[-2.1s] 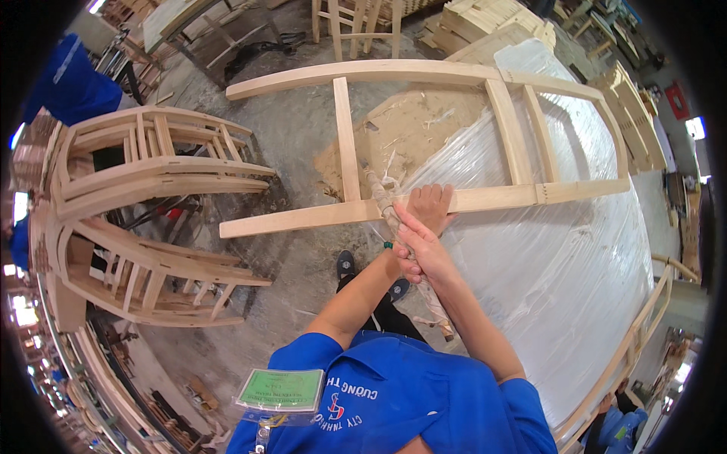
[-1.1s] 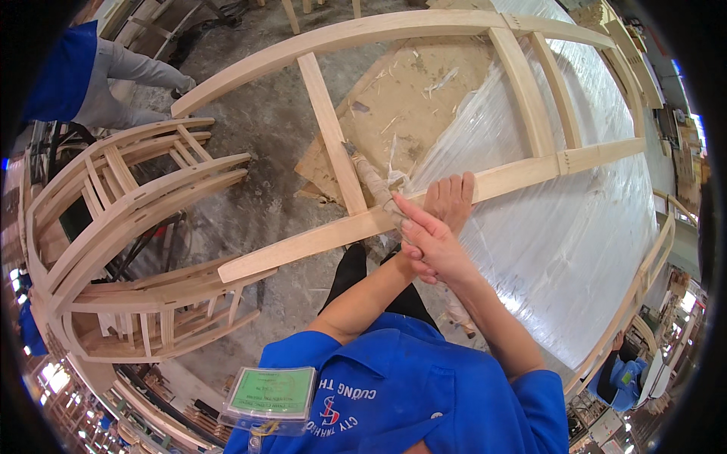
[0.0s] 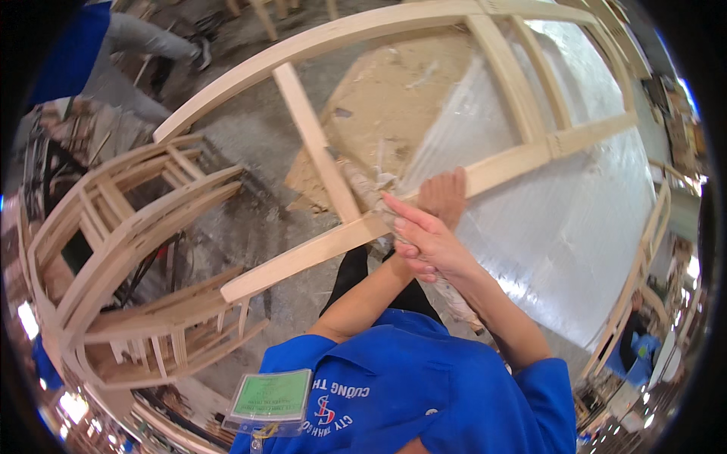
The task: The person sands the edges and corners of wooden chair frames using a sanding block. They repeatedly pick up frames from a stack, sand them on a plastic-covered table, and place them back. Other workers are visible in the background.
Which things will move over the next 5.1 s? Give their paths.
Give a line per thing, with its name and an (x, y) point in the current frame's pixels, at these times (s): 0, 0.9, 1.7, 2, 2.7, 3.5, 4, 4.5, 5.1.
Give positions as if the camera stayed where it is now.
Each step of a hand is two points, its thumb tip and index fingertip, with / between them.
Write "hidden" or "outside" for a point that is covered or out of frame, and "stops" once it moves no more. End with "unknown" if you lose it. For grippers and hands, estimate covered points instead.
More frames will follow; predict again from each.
light wooden chair back frame: (505, 77) (521, 91) (546, 112) (544, 118) (549, 121) (546, 119) (562, 150) (548, 127) (522, 85)
long cloth-wrapped scraping tool: (407, 236) (513, 308) (488, 299) (499, 283) (494, 268) (490, 276) (496, 267) (451, 316) (429, 272)
left hand: (464, 196)/(457, 172) (357, 232)/(350, 181) (474, 312)/(467, 293) (484, 313)/(477, 300) (488, 326)/(480, 313) (478, 317)/(476, 305) (437, 317)/(446, 299) (405, 307)/(395, 291) (452, 319)/(454, 307)
right hand: (398, 224)/(386, 199) (525, 304)/(531, 284) (509, 289)/(518, 263) (520, 267)/(529, 248) (514, 250)/(525, 234) (513, 260)/(521, 243) (512, 259)/(519, 234) (463, 306)/(467, 272) (440, 243)/(451, 213)

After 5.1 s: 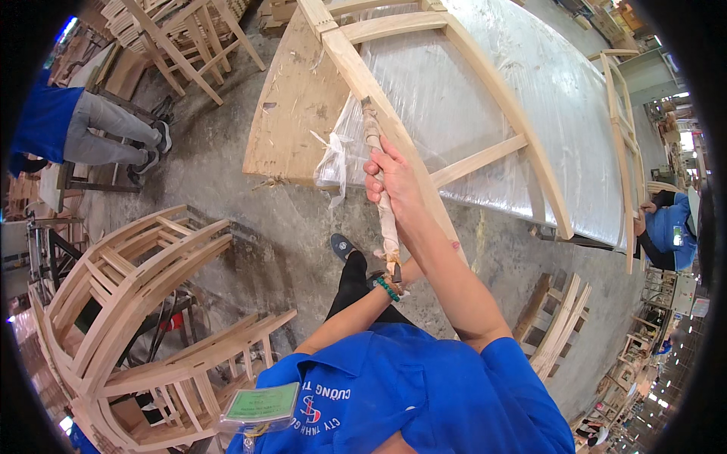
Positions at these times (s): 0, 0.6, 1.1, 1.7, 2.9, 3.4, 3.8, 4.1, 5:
light wooden chair back frame: (392, 25) (385, 21) (391, 26) (392, 26) (438, 93) (441, 105) (434, 95) (433, 92) (404, 30)
long cloth-wrapped scraping tool: (383, 191) (369, 173) (383, 172) (389, 176) (489, 312) (482, 301) (474, 289) (485, 301) (507, 271)
left hand: (446, 250)/(444, 240) (442, 250)/(447, 242) (431, 262)/(433, 250) (430, 263)/(432, 247) (494, 290)/(491, 292) (491, 287)/(488, 289) (483, 297)/(483, 286) (488, 286)/(486, 285) (466, 279)/(470, 271)
right hand: (371, 152)/(377, 135) (360, 145)/(364, 125) (372, 141)/(378, 127) (371, 148)/(375, 134) (486, 315)/(484, 291) (478, 305)/(474, 284) (464, 286)/(460, 262) (479, 296)/(472, 275) (485, 282)/(494, 266)

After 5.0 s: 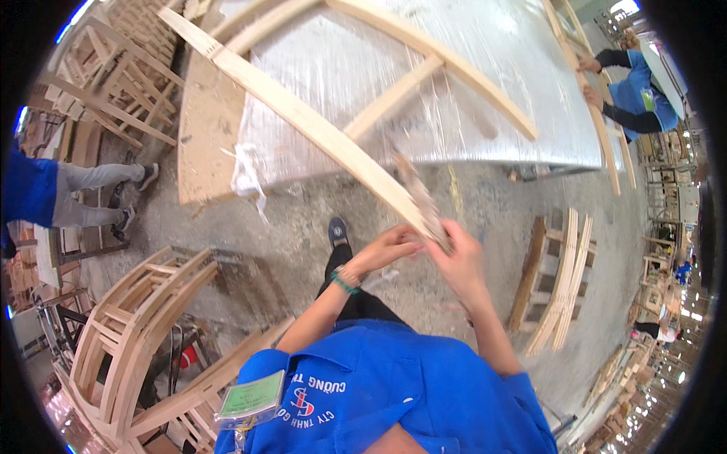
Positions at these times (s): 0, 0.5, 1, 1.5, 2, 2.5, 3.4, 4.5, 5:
light wooden chair back frame: (278, 23) (276, 14) (371, 8) (492, 6) (503, 12) stops
long cloth-wrapped scraping tool: (434, 227) (458, 226) (515, 262) (554, 180) (472, 82) (346, 114) (346, 114) (346, 114) (399, 92)
light wooden chair back frame: (204, 414) (204, 414) (204, 414) (204, 414) (204, 414) (205, 447) outside (188, 378) (257, 223)
left hand: (414, 245)/(419, 236) (287, 104)/(285, 107) (391, 110)/(353, 97) (523, 91)/(508, 89) (316, 250)/(317, 246) (223, 439)/(229, 446) outside (214, 336)/(223, 315) (204, 219)/(215, 205)
right hand: (427, 244)/(436, 225) (444, 246)/(440, 236) (507, 290)/(493, 280) (550, 196)/(550, 198) (487, 96)/(474, 79) (360, 139)/(353, 113) (244, 333)/(243, 323) (231, 366)/(229, 365) (402, 113)/(410, 101)

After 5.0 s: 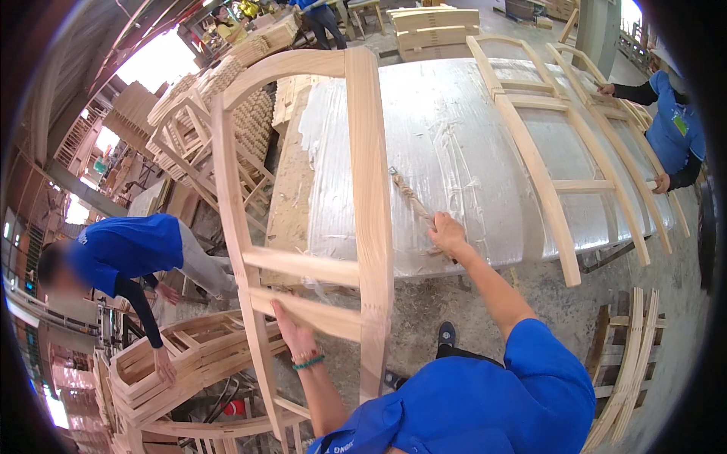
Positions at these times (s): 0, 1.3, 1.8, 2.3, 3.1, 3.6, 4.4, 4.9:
long cloth-wrapped scraping tool: (425, 213) (444, 247) (428, 277) (431, 293) (421, 273) (426, 291) (435, 302) (458, 342)
light wooden chair back frame: (307, 312) (346, 170) (345, 181) (336, 196) (335, 198) (329, 203) (330, 205) (328, 215)
left hand: (271, 303)/(282, 295) (389, 268)/(372, 256) (372, 257)/(372, 259) (374, 253)/(377, 254) (373, 252)/(375, 254) (374, 253)/(375, 254) (380, 322)/(356, 299) (411, 370)/(414, 370)
right hand: (431, 231)/(438, 219) (449, 256)/(440, 246) (427, 283)/(421, 266) (425, 287)/(421, 271) (411, 261)/(412, 245) (419, 274)/(415, 261) (426, 283)/(422, 267) (463, 332)/(455, 317)

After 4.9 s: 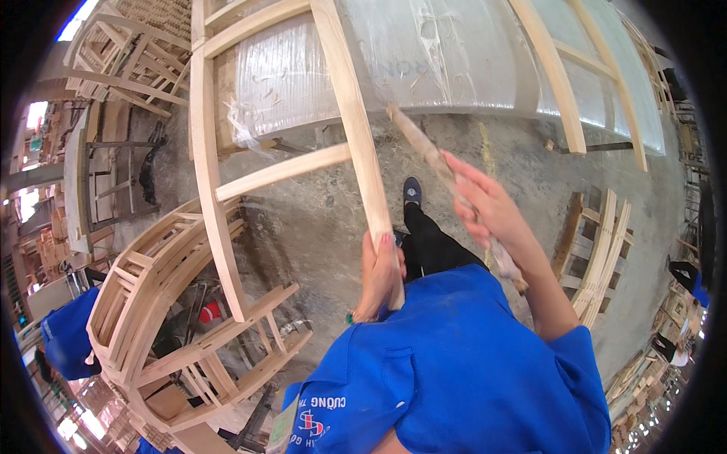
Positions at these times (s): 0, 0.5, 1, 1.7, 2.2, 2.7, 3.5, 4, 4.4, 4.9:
long cloth-wrapped scraping tool: (457, 195) (479, 255) (458, 257) (475, 253) (447, 211) (551, 236) (355, 218) (293, 173) (285, 173) (282, 170)
light wooden chair back frame: (257, 23) (288, 14) (286, 17) (281, 20) (289, 12) (254, 20) (227, 46) (231, 39) stops
left hand: (387, 233)/(389, 232) (403, 202)/(414, 205) (401, 203)/(404, 199) (406, 201)/(413, 198) (405, 197)/(411, 197) (253, 268)/(252, 273) (387, 190)/(383, 177) (370, 173)/(370, 163) (380, 173)/(380, 164) (386, 175)/(384, 165)
right hand: (462, 183)/(447, 162) (484, 257)/(471, 235) (458, 263)/(451, 236) (476, 249)/(462, 228) (456, 207)/(446, 181) (562, 233)/(545, 213) (343, 211)/(332, 174) (267, 159)/(277, 135) (266, 162)/(272, 137) (270, 169)/(272, 144)

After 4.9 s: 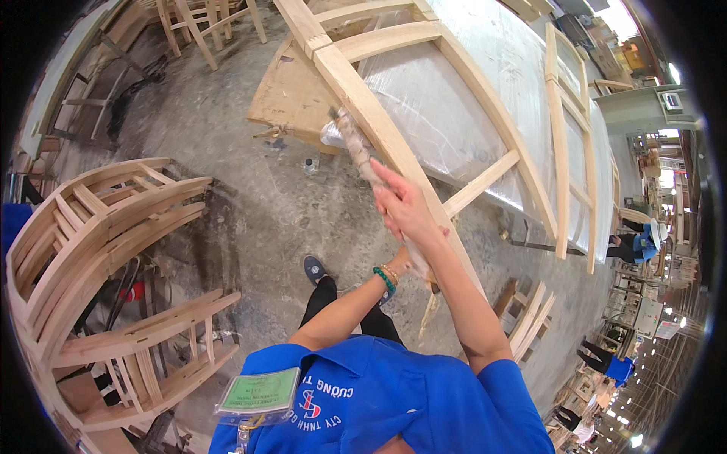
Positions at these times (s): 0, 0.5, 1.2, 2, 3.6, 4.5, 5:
long cloth-wrapped scraping tool: (384, 195) (363, 195) (488, 333) (485, 331) (485, 322) (502, 266) (477, 199)
light wooden chair back frame: (389, 39) (392, 36) (433, 103) (452, 143) (452, 133) (420, 52) (384, 42)
left hand: (439, 233)/(432, 222) (444, 233)/(435, 220) (486, 313)/(482, 294) (487, 307)/(484, 304) (484, 304)/(481, 298) (447, 230)/(434, 224) (431, 204)/(423, 195)
right hand: (379, 189)/(378, 164) (346, 170)/(343, 147) (488, 340)/(491, 314) (491, 340)/(486, 318) (490, 325)/(483, 305) (511, 266)/(496, 248) (484, 198)/(463, 184)

